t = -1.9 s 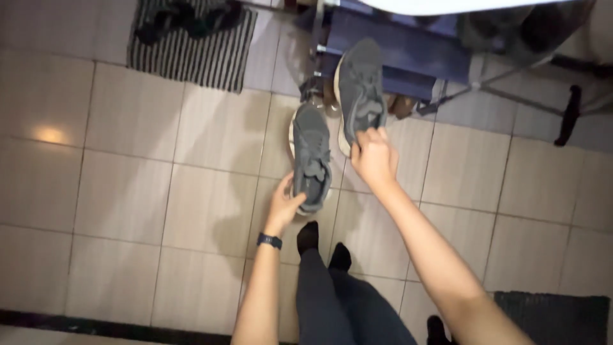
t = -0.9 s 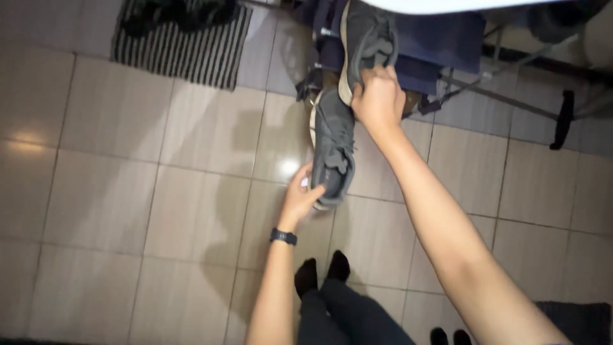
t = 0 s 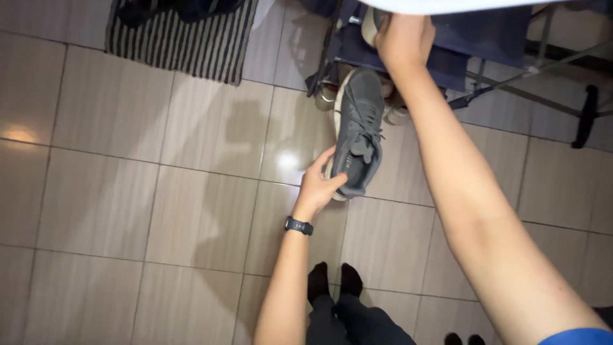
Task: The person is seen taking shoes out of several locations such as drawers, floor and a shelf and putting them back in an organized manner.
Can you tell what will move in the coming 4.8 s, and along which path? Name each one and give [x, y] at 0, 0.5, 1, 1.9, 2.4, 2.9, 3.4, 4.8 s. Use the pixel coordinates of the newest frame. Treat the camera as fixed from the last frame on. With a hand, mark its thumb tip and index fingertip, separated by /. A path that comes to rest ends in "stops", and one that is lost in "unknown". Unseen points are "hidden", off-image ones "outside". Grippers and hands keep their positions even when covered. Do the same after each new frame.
gray sneaker: [372, 25] [366, 17] [364, 22] [364, 22] [377, 22] [372, 17] [374, 16] outside
gray sneaker: [358, 132] [361, 127] [364, 131] [420, 75] [423, 40] [405, 25] [397, 20] outside
left hand: [345, 175]/[338, 147] [348, 169]/[341, 141] [354, 167]/[347, 139] [401, 111]/[396, 83] [368, 36]/outside [356, 12]/outside [366, 16]/outside [390, 92]/[368, 23]
right hand: [385, 15]/[392, 7] [385, 9]/[384, 7] [379, 68]/[391, 56] [408, 137]/[419, 124] [432, 50]/[449, 23] [410, 29]/[420, 6] [401, 37]/outside [438, 91]/[491, 41]

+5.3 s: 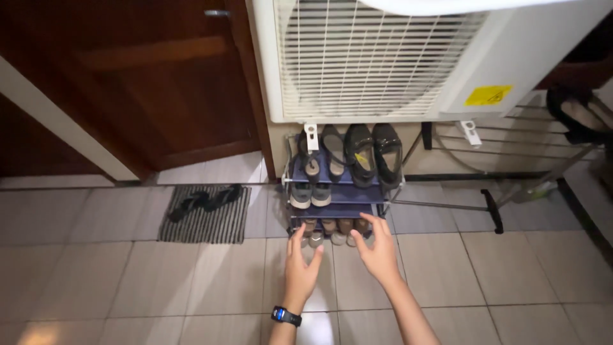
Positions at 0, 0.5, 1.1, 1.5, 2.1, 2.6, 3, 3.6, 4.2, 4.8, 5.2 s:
left hand: [321, 247]/[304, 224] [328, 277]/[309, 250] [372, 247]/[355, 228] [433, 207]/[416, 190] [475, 174]/[462, 161] [520, 112]/[511, 94] [586, 40]/[575, 20] outside outside outside outside/[557, 60]
right hand: [352, 233]/[362, 215] [384, 243]/[395, 225] [467, 226]/[476, 210] [542, 181]/[549, 164] [586, 147]/[597, 129] outside outside outside outside outside outside

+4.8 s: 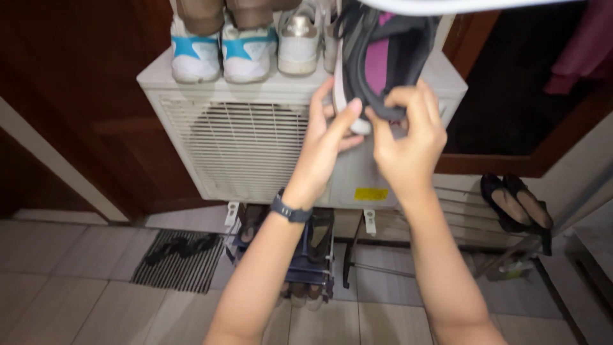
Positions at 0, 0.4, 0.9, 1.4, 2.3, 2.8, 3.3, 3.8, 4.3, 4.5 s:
black sneaker with pink insole: [381, 62] [347, 168] [309, 272] [269, 336] [271, 307] [271, 301] [270, 300] [274, 291] [276, 275] [276, 272]
left hand: [353, 105]/[333, 80] [340, 232]/[318, 208] [301, 325]/[292, 308] outside [268, 334]/[264, 330] [268, 321]/[265, 314] [269, 315]/[266, 306] [273, 299]/[270, 292] [276, 276]/[269, 279] [277, 277]/[273, 278]
right hand: [371, 109]/[389, 101] [351, 253]/[352, 249] outside/[306, 337] outside outside/[271, 337] [272, 335]/[272, 325] [270, 327]/[271, 318] [274, 310]/[275, 303] [275, 290]/[277, 281] [276, 288]/[277, 278]

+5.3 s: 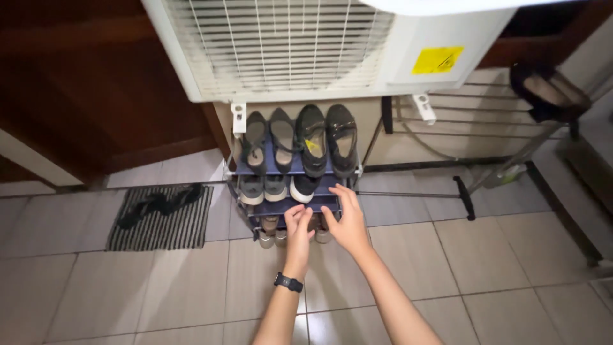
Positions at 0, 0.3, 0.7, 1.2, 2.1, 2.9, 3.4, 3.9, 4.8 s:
black sneaker with pink insole: hidden hidden hidden outside outside outside outside [443, 154] [367, 244]
left hand: [306, 211]/[302, 206] [317, 199]/[311, 193] [378, 134]/[368, 129] [477, 6]/[457, 2] outside outside [476, 87]/[477, 31] [396, 212]/[408, 182] [361, 277]/[353, 264]
right hand: [325, 209]/[332, 189] [343, 196]/[355, 172] [444, 119]/[465, 92] outside outside outside [521, 66]/[582, 25] [437, 210]/[466, 185] [370, 275]/[381, 257]

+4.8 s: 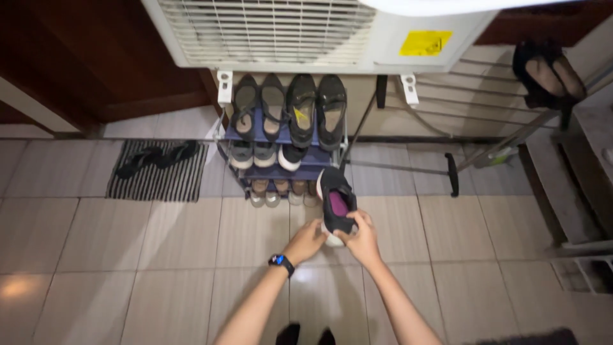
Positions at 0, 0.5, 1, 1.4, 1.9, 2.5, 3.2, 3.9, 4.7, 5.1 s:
black sneaker with pink insole: [291, 156] [291, 156] [291, 156] [292, 159] [295, 154] [294, 151] [289, 142] stops
black sneaker with pink insole: [336, 203] [321, 185] [317, 176] [315, 166] [316, 157] [315, 151] [314, 143] stops
left hand: [327, 233]/[323, 221] [315, 219]/[309, 201] [313, 209]/[306, 188] [291, 169]/[283, 155] [296, 159]/[290, 151] [295, 155]/[290, 148] [288, 178]/[277, 162] [280, 151]/[262, 126] [325, 162]/[312, 135] [343, 165]/[328, 137]
right hand: [335, 232]/[347, 216] [320, 213]/[329, 202] [316, 199]/[325, 188] [312, 180]/[323, 169] [313, 166]/[323, 158] [312, 157]/[321, 146] [318, 163]/[337, 147] [349, 136]/[372, 116] [455, 136]/[474, 112] [491, 130]/[508, 103]

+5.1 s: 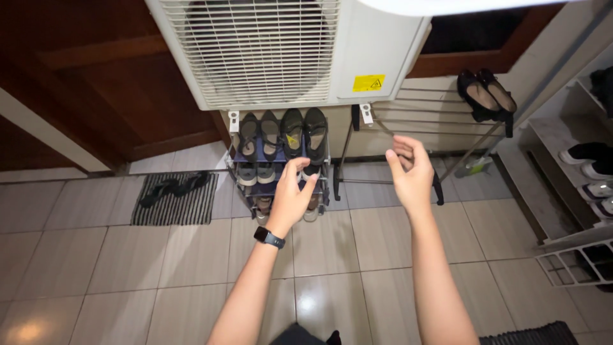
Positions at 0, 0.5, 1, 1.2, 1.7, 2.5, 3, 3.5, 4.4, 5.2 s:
beige flat shoe: hidden hidden outside outside outside outside outside outside [361, 100] [274, 204]
beige flat shoe: hidden hidden outside outside outside outside outside outside [463, 101] [336, 192]
left hand: [315, 176]/[306, 162] [299, 130]/[292, 115] [248, 38]/[241, 20] outside outside outside outside outside [349, 156]/[340, 147] [276, 239]/[265, 228]
right hand: [389, 152]/[396, 138] [359, 104]/[367, 87] [307, 13]/outside outside outside outside outside outside [426, 160]/[457, 155] [327, 231]/[343, 219]

